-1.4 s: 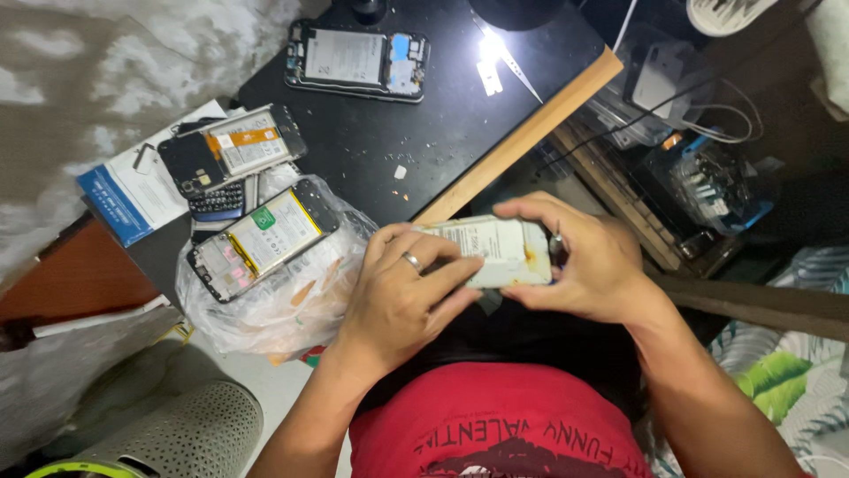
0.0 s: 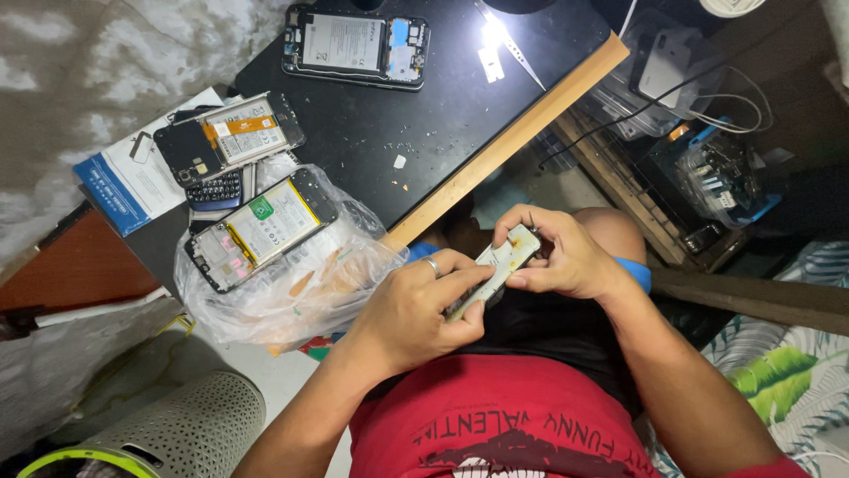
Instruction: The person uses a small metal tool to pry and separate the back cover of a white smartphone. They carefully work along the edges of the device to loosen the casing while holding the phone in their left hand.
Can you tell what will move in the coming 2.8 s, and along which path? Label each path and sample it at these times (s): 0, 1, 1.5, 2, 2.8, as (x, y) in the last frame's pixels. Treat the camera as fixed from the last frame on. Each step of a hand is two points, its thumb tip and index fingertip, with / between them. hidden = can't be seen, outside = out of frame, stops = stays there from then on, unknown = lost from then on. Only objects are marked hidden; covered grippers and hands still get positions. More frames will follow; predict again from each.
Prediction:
left hand: (476, 306)/(490, 271) (479, 309)/(482, 278) (478, 305)/(492, 258) (483, 308)/(498, 253) (488, 312)/(484, 255)

